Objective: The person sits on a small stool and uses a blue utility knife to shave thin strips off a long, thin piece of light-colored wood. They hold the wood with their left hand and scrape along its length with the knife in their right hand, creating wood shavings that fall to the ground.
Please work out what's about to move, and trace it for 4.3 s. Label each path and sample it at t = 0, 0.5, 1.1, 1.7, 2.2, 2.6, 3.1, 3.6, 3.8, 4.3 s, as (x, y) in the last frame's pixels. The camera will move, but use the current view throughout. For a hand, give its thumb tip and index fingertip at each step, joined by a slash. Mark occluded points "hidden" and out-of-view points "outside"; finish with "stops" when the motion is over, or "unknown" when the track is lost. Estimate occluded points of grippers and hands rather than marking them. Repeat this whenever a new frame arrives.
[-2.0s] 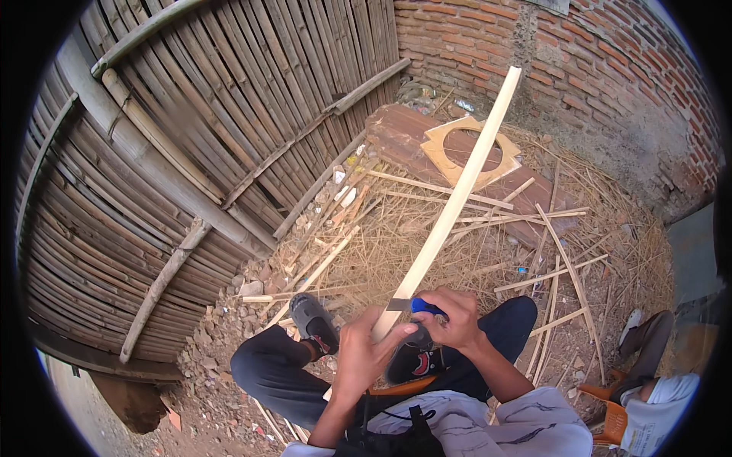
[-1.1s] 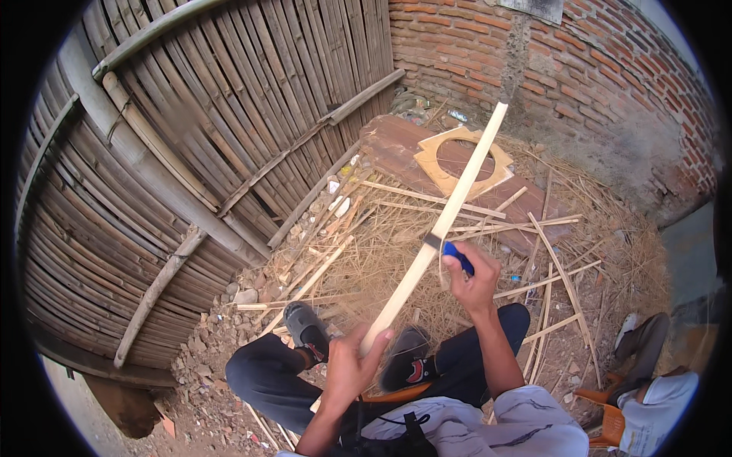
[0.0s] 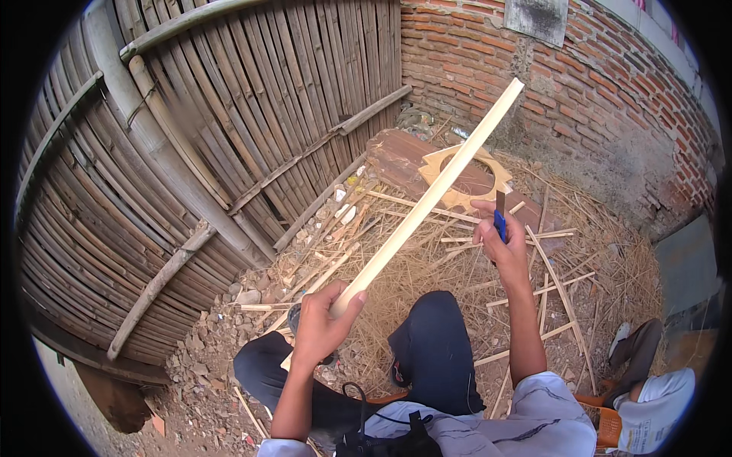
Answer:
long light-colored wood strip: (412, 222) (452, 213) (450, 202) (419, 187) (408, 194) (416, 193) (429, 212) (431, 223) (439, 243) (412, 201)
blue utility knife: (500, 221) (501, 185) (480, 181) (416, 247) (404, 254) (409, 251) (458, 200) (471, 190) (510, 180) (451, 226)
left hand: (360, 295)/(349, 305) (379, 282)/(371, 297) (410, 264)/(406, 285) (413, 263)/(403, 271) (407, 257)/(397, 272) (405, 254)/(399, 272) (398, 271)/(393, 284) (389, 287)/(385, 300) (389, 295)/(383, 305) (392, 275)/(389, 280)
right hand: (482, 220)/(476, 206) (480, 184)/(471, 182) (458, 180)/(454, 171) (415, 255)/(419, 242) (408, 261)/(407, 249) (413, 254)/(415, 245) (454, 202)/(460, 199) (469, 191)/(474, 189) (507, 178)/(509, 181) (443, 231)/(448, 221)

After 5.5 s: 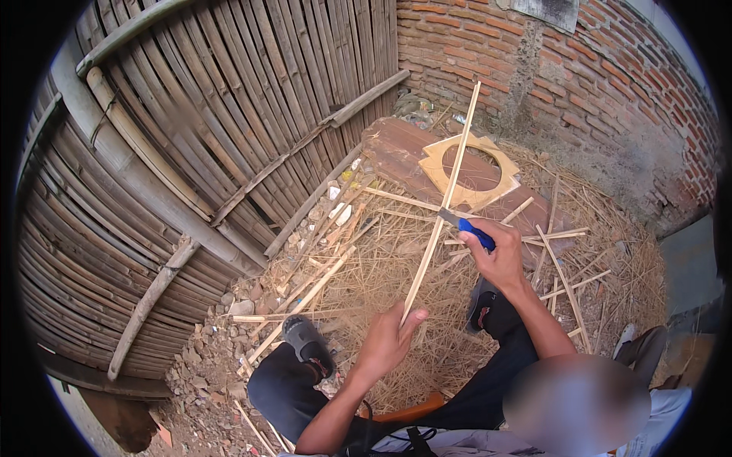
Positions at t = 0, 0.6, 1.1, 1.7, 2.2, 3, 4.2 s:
long light-colored wood strip: (440, 222) (424, 218) (423, 218) (438, 231) (450, 259) (437, 202) (465, 217)
blue utility knife: (470, 230) (419, 289) (417, 288) (459, 233) (528, 182) (473, 229) (481, 230)
left hand: (422, 308)/(410, 317) (413, 303)/(402, 309) (404, 295)/(399, 311) (409, 312)/(403, 325) (405, 337)/(398, 350) (399, 305)/(412, 313) (417, 307)/(414, 316)
right hand: (459, 238)/(465, 227) (417, 299)/(419, 283) (416, 298)/(420, 283) (456, 235)/(461, 225) (516, 182)/(519, 181) (454, 239)/(441, 227) (461, 237)/(461, 224)

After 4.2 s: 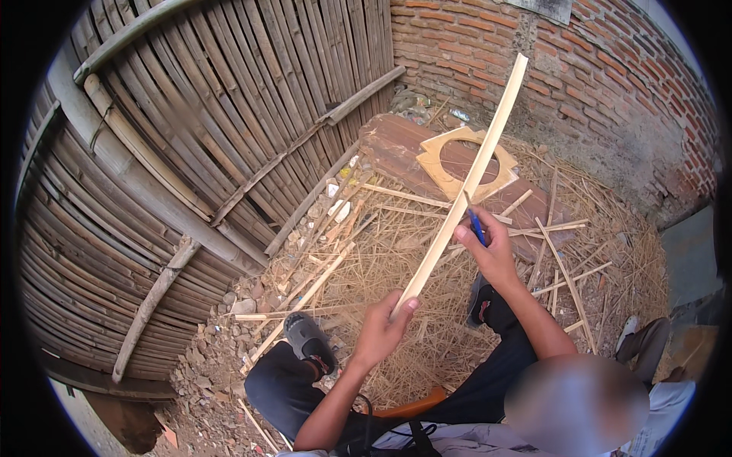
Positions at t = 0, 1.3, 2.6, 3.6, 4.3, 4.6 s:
long light-colored wood strip: (459, 209) (439, 205) (403, 216) (460, 204) (433, 197) (429, 198)
blue utility knife: (475, 222) (463, 229) (474, 250) (463, 230) (425, 276) (420, 280)
left hand: (414, 300)/(411, 309) (403, 310)/(404, 320) (379, 314)/(381, 328) (418, 299)/(422, 309) (409, 293)/(404, 292) (406, 290)/(400, 290)
right hand: (455, 229)/(454, 216) (456, 235)/(464, 223) (473, 258)/(475, 247) (441, 242)/(441, 219) (423, 287)/(429, 270) (417, 293)/(424, 273)

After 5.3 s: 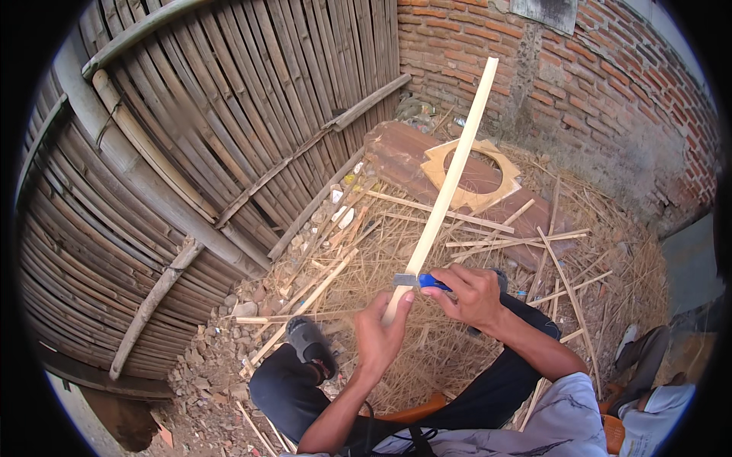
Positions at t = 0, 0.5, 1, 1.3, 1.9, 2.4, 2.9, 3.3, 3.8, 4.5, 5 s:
long light-colored wood strip: (440, 210) (451, 234) (424, 244) (416, 227) (476, 234) (448, 226) (415, 263) (404, 295) (385, 261) (396, 238) (406, 228)
blue utility knife: (429, 281) (491, 214) (519, 204) (495, 217) (512, 209) (463, 240) (432, 271) (418, 297) (466, 229) (528, 203) (526, 201)
left hand: (407, 295)/(405, 303) (408, 315)/(401, 323) (385, 323)/(383, 331) (385, 311)/(382, 322) (416, 319)/(411, 325) (387, 297)/(381, 282) (394, 290)/(374, 248) (386, 282)/(378, 257) (286, 272)/(290, 263) (231, 292)/(234, 282) (240, 284)/(241, 271)
right hand: (426, 292)/(434, 274) (486, 218)/(492, 210) (509, 204)/(511, 204) (482, 219)/(482, 212) (493, 213)/(489, 205) (447, 242)/(449, 234) (429, 276)/(425, 265) (420, 304)/(413, 298) (449, 228)/(449, 217) (512, 193)/(510, 193) (509, 193)/(502, 200)

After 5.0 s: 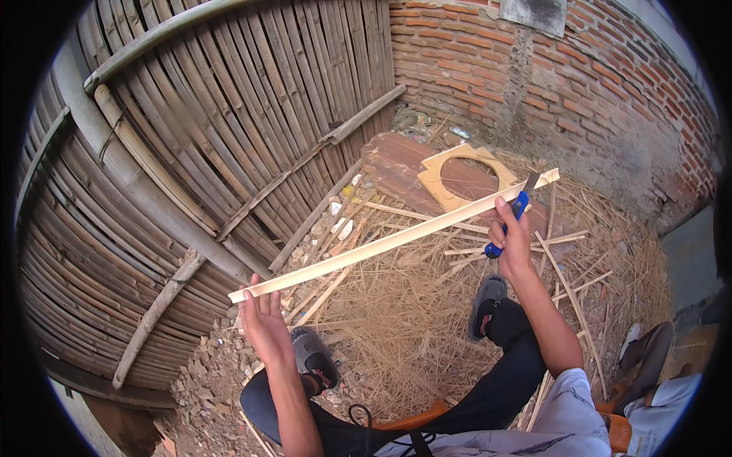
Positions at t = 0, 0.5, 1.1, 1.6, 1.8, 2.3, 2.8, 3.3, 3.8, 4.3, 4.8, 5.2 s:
long light-colored wood strip: (400, 238) (336, 250) (271, 304) (269, 280) (326, 201) (413, 206) (408, 177) (418, 174) (400, 175) (406, 175) (437, 178) (411, 178)
blue utility knife: (518, 207) (461, 242) (456, 251) (422, 298) (422, 282) (436, 259) (425, 282) (409, 313) (398, 320) (396, 318) (469, 235) (406, 318)
left hand: (242, 294)/(242, 282) (362, 296)/(337, 267) (280, 290)/(270, 276) (308, 291)/(290, 267) (372, 310)/(352, 282) (416, 326)/(423, 315) (409, 320)/(409, 318) (417, 333)/(395, 338) (409, 331)/(398, 331) (401, 321)/(397, 335) (399, 330)/(391, 345) (398, 327)/(401, 338)
right hand: (501, 199)/(494, 207) (442, 242)/(432, 248) (435, 266)/(440, 265) (406, 316)/(406, 310) (401, 299)/(397, 298) (411, 271)/(409, 265) (401, 293)/(403, 273) (405, 325)/(407, 304) (400, 330)/(400, 312) (402, 327)/(402, 310) (458, 241)/(464, 233) (405, 328)/(408, 311)

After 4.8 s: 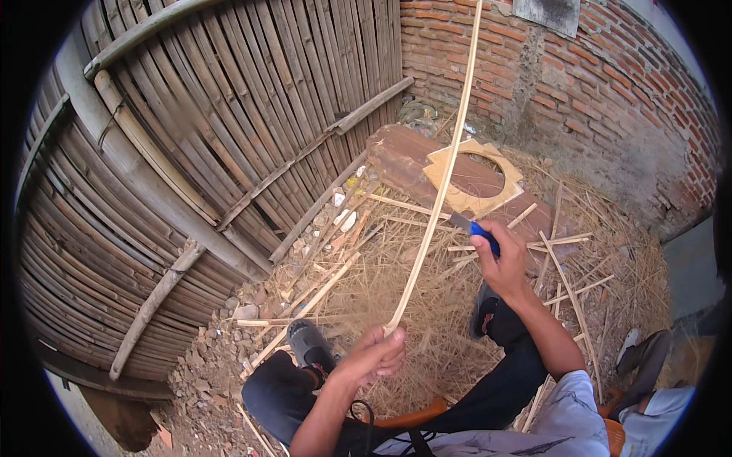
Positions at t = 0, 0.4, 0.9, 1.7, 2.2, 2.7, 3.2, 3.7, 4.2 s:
long light-colored wood strip: (448, 174) (421, 172) (418, 175) (423, 171) (405, 163) (414, 163) (417, 163) (415, 161) (411, 157)
blue utility knife: (479, 233) (411, 317) (405, 312) (475, 240) (409, 313) (404, 314) (406, 312) (407, 306) (406, 302)
left hand: (404, 329)/(394, 344) (404, 326)/(405, 337) (400, 318)/(409, 330) (393, 317)/(398, 332) (398, 319)/(397, 321) (398, 316)/(391, 346) (395, 314)/(390, 344) (394, 311)/(393, 339) (391, 307)/(393, 336)
right hand: (468, 239)/(474, 231) (410, 327)/(414, 310) (406, 323)/(408, 306) (467, 244)/(471, 243) (408, 323)/(414, 306) (404, 323)/(407, 309) (404, 322)/(410, 307) (405, 318)/(411, 302) (404, 313)/(411, 298)

